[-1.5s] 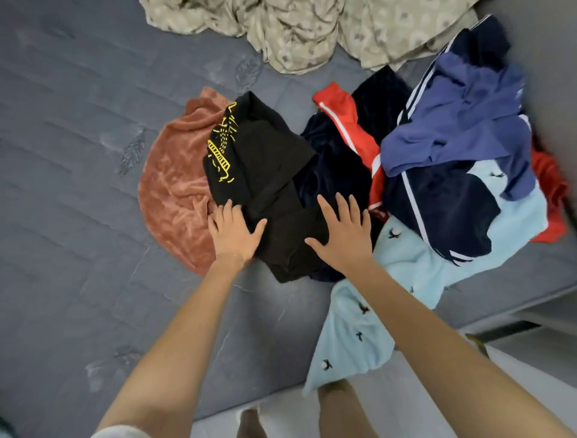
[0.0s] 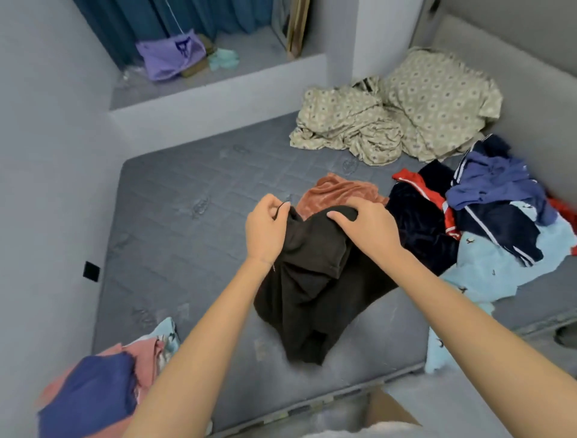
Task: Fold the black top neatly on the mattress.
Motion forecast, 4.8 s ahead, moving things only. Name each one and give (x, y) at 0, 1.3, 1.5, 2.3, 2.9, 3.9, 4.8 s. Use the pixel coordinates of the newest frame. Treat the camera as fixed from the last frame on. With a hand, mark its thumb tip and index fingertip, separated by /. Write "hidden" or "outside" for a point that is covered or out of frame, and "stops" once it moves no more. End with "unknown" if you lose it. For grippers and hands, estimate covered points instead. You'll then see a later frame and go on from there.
black garment with yellow print: (316, 275) (266, 312) (272, 309) (273, 321) (268, 335) (274, 337) (274, 322)
left hand: (285, 203)/(279, 217) (244, 290)/(242, 286) (254, 285)/(251, 276) (255, 291)/(233, 283) (225, 342)/(225, 342) (261, 301)/(257, 297) (218, 329)/(210, 320)
right hand: (330, 210)/(344, 220) (289, 287)/(296, 282) (295, 289)/(302, 282) (287, 303)/(299, 311) (292, 314)/(302, 312) (303, 326)/(310, 326) (306, 290)/(315, 284)

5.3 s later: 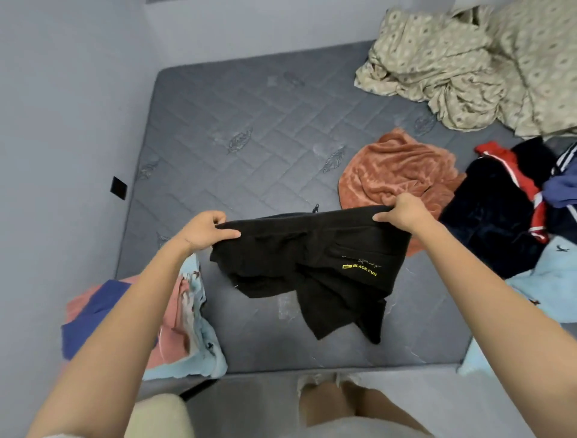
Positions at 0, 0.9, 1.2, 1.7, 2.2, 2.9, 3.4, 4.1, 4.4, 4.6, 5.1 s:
black garment with yellow print: (311, 257) (326, 188) (343, 169) (338, 185) (341, 226) (335, 240) (342, 231) (344, 242) (337, 241) (328, 243) (340, 230)
left hand: (239, 233)/(216, 228) (308, 144)/(303, 145) (339, 144)/(337, 143) (297, 138)/(306, 138) (313, 177)/(317, 182) (304, 194)/(320, 189) (321, 219)/(339, 182) (326, 225)/(334, 204) (324, 218)/(328, 209) (319, 217)/(321, 214) (316, 198)/(310, 166)
right hand: (373, 219)/(391, 221) (337, 135)/(329, 136) (349, 84)/(328, 116) (339, 146)/(338, 140) (346, 200)/(343, 194) (344, 219)/(338, 208) (353, 210)/(345, 205) (354, 218)/(344, 194) (345, 213)/(334, 205) (336, 237)/(331, 201) (331, 203)/(334, 201)

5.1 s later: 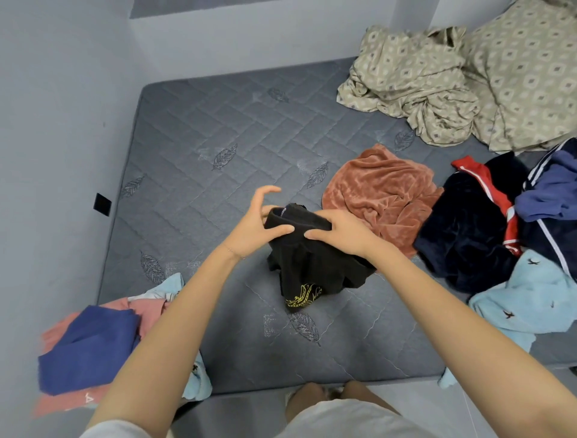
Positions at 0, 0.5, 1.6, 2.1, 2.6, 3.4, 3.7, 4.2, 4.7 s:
black garment with yellow print: (314, 259) (299, 261) (303, 268) (303, 251) (313, 260) (315, 290) (311, 289) (276, 293) (269, 299)
left hand: (290, 228)/(283, 197) (255, 227)/(260, 235) (263, 254)/(273, 258) (273, 258)/(278, 252) (277, 254)/(281, 250) (275, 254)/(280, 245) (291, 296)/(294, 284) (253, 277)/(269, 282) (241, 308)/(236, 303)
right hand: (305, 232)/(309, 230) (326, 201)/(321, 201) (307, 233)/(306, 236) (296, 220)/(292, 219) (307, 228)/(302, 226) (365, 262)/(367, 266) (370, 268)/(375, 272) (269, 283)/(274, 276) (287, 292)/(289, 272)

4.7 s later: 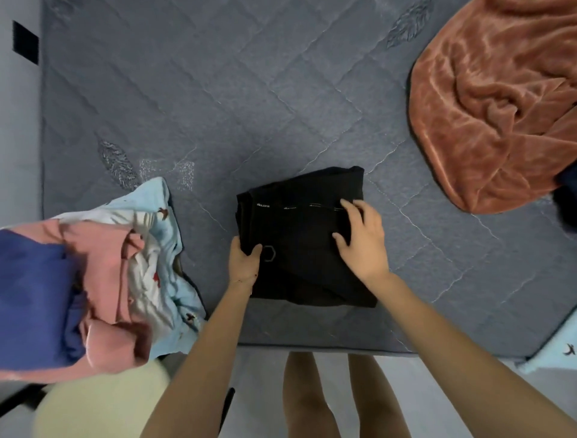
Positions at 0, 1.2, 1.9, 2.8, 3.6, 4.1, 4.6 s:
black garment with yellow print: (305, 238) (306, 239) (309, 237) (308, 238) (308, 243) (312, 248) (311, 250)
left hand: (260, 244)/(252, 235) (259, 258)/(237, 241) (260, 254)/(262, 255) (246, 240)/(266, 241) (274, 262)/(275, 258) (286, 290)/(286, 277) (290, 304)/(275, 283)
right hand: (337, 233)/(345, 201) (347, 262)/(363, 258) (358, 245)/(353, 248) (356, 263)/(351, 263) (352, 282)/(347, 280) (360, 283)/(360, 281) (358, 289)/(358, 286)

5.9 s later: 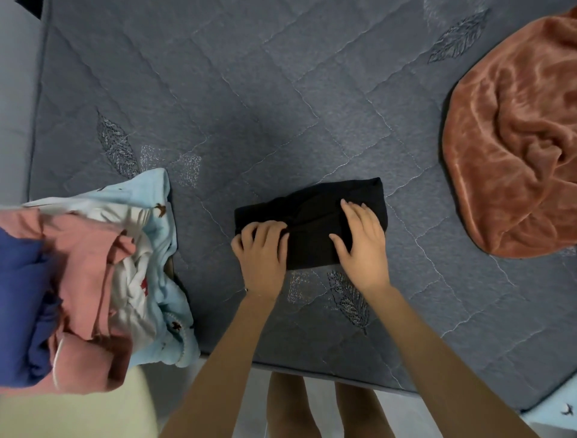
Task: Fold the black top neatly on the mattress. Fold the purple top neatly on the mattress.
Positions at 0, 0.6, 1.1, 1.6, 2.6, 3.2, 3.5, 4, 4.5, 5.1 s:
black garment with yellow print: (311, 224) (308, 224) (309, 227) (322, 262) outside (7, 291) (7, 288) outside stops
left hand: (283, 235)/(281, 226) (303, 238)/(294, 206) (264, 223)/(226, 224) (269, 260)/(254, 247) outside outside outside outside outside/(448, 422) outside
right hand: (334, 233)/(345, 202) (327, 214)/(339, 183) (340, 221)/(374, 198) (370, 237)/(354, 250) outside outside/(43, 292) outside/(65, 302) (44, 376)/(142, 304) outside outside

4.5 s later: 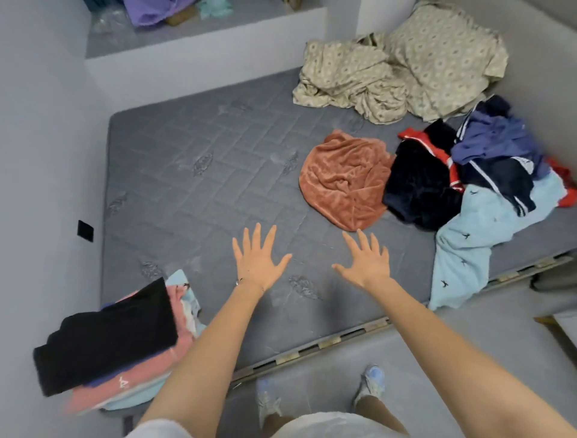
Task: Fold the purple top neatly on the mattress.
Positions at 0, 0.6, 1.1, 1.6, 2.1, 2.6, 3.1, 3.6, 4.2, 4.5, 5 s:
purple top: (499, 140) (499, 140) (499, 140) (499, 140) (499, 140) (506, 134) (488, 130) (411, 169) (372, 233) (359, 246) (290, 242)
left hand: (289, 253)/(272, 225) (405, 229)/(384, 204) (417, 194)/(401, 171) (471, 160)/(453, 143) (481, 150)/(460, 141) (469, 140)/(474, 142) (432, 114)/(441, 116) (353, 131)/(365, 132) (319, 136)/(330, 142) (329, 140)/(336, 155) (222, 160)/(215, 180)
right hand: (333, 263)/(345, 230) (461, 247)/(474, 217) (476, 203)/(492, 179) (517, 166)/(534, 148) (500, 153)/(510, 139) (480, 155)/(489, 137) (457, 152)/(454, 135) (433, 163)/(435, 171) (374, 227)/(358, 201) (354, 217)/(348, 182) (284, 215)/(300, 207)

